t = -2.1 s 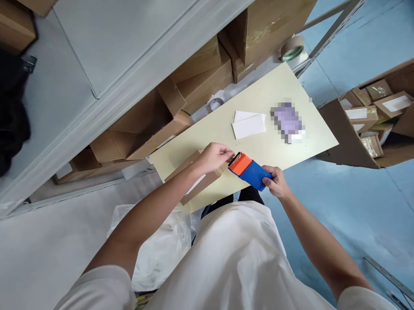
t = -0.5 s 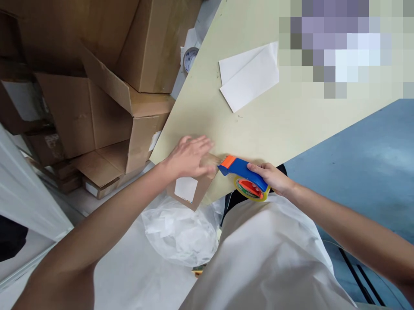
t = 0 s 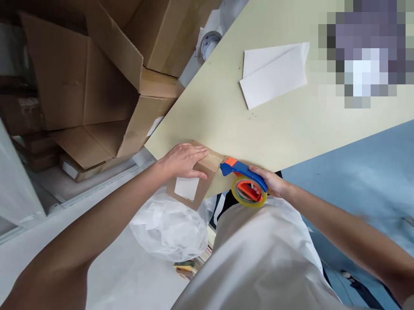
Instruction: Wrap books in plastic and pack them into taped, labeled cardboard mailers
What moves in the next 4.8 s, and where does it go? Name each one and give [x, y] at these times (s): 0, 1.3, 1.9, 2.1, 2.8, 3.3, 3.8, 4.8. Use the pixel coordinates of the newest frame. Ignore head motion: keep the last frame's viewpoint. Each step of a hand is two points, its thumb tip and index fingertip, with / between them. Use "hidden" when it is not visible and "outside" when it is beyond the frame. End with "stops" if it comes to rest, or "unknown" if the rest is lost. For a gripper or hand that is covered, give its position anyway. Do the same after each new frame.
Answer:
blue and orange tape dispenser: [246, 182] [277, 181] [234, 134] [239, 134] [240, 146] [226, 123] [253, 181] [240, 141]
small cardboard mailer box: [193, 177] [200, 161] [188, 161] [188, 160] [193, 157] [190, 152] [187, 151] [188, 164]
left hand: [205, 175]/[209, 153] [205, 143]/[190, 117] [202, 165]/[173, 139] [202, 161]/[174, 137] [193, 161]/[165, 144] [202, 155]/[168, 122] [200, 154]/[165, 125] [210, 164]/[181, 135]
right hand: [249, 166]/[240, 170] [286, 191]/[271, 162] [243, 147]/[224, 126] [246, 150]/[230, 123] [245, 163]/[237, 134] [232, 137]/[219, 110] [266, 196]/[254, 168] [252, 153]/[232, 128]

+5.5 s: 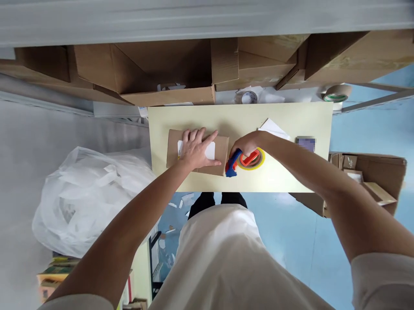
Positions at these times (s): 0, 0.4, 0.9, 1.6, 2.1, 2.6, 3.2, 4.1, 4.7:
blue and orange tape dispenser: [246, 160] [260, 165] [259, 179] hidden outside stops
small cardboard mailer box: [198, 152] [198, 154] [201, 154] [203, 158] [203, 157] [204, 158] [218, 162] [215, 157] [214, 162]
left hand: [220, 164]/[217, 131] [220, 163]/[212, 132] [198, 174]/[194, 156] [196, 177]/[198, 161] [197, 179]/[185, 158] [190, 181]/[177, 160] [187, 170]/[188, 166] [187, 166]/[186, 159] [237, 158]/[237, 147]
right hand: [239, 144]/[233, 139] [268, 171]/[253, 155] [266, 202]/[264, 172] unknown

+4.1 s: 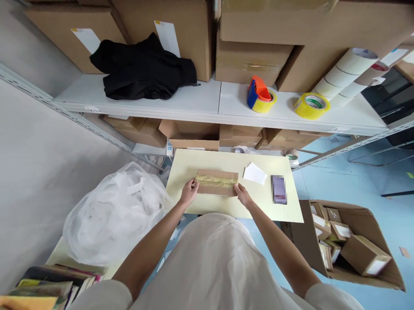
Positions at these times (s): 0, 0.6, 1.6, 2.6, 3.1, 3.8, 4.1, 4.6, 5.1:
white shipping label: [255, 175] [255, 175] [255, 172] [243, 164] [240, 171] [239, 164] [245, 167] [237, 174] [227, 195]
left hand: [198, 183]/[196, 180] [231, 176]/[231, 170] [254, 175]/[255, 172] [250, 156]/[247, 144] [251, 163]/[249, 167] [247, 155]/[245, 158] [251, 155]/[249, 159] [231, 184]/[229, 185] [213, 201]/[214, 202]
right hand: [235, 184]/[232, 184] [252, 183]/[251, 174] [258, 179]/[258, 179] [255, 167]/[252, 168] [254, 167]/[251, 169] [255, 173]/[256, 164] [261, 165]/[258, 159] [249, 182]/[256, 170] [222, 209]/[218, 201]

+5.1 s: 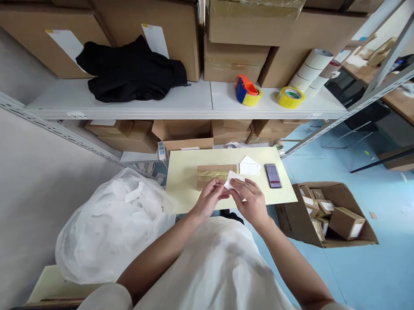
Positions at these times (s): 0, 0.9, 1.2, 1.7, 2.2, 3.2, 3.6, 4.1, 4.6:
white shipping label: [234, 180] [214, 179] [208, 179] [212, 175] [221, 172] [242, 161] [229, 163] [228, 177] [226, 183]
left hand: [225, 184]/[225, 187] [223, 194]/[223, 199] [219, 197]/[220, 203] [218, 194]/[218, 199] [200, 168]/[197, 172] unknown
right hand: [233, 190]/[229, 183] [224, 201]/[221, 196] [222, 201]/[218, 198] [220, 197]/[218, 195] [237, 172]/[236, 177] [251, 163]/[249, 166] [237, 164]/[236, 169] [234, 183]/[229, 182] [244, 183]/[242, 186]

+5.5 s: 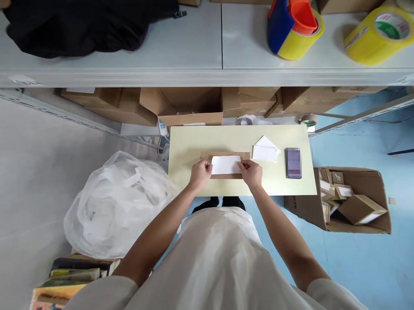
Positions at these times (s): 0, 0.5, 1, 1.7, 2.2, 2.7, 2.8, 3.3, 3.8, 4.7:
small cardboard mailer box: [225, 165] [225, 165] [226, 165] [224, 167] [224, 166] [244, 175] [264, 181] outside [345, 213] [345, 213]
white shipping label: [226, 164] [225, 165] [227, 161] [229, 155] [231, 154] [226, 162] [230, 168] [323, 197] [348, 216] [348, 216]
left hand: [211, 166]/[212, 169] [207, 165]/[208, 166] [226, 177]/[225, 158] [212, 177]/[205, 160] [209, 152]/[205, 152] [227, 176]/[217, 160] [245, 179]/[234, 161] [413, 214]/[407, 190] [348, 188]/[343, 176] [165, 240]/[162, 229]
right hand: [239, 163]/[239, 164] [242, 163]/[246, 156] [227, 174]/[232, 157] [235, 181]/[244, 165] [242, 166]/[249, 158] [267, 180]/[265, 168] [288, 193]/[287, 179] outside [392, 245]/[380, 236] [172, 218]/[168, 213]

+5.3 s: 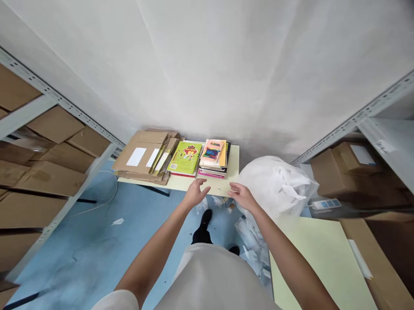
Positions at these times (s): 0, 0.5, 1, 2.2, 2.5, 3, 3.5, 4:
small peach book with colorful cover: [212, 153] [211, 152] [204, 162] outside outside outside outside outside
left hand: [209, 187]/[208, 181] [207, 163]/[204, 154] [200, 167]/[200, 168] outside outside outside outside outside
right hand: [228, 193]/[228, 184] [211, 162]/[214, 155] [205, 172]/[209, 166] outside outside outside outside outside

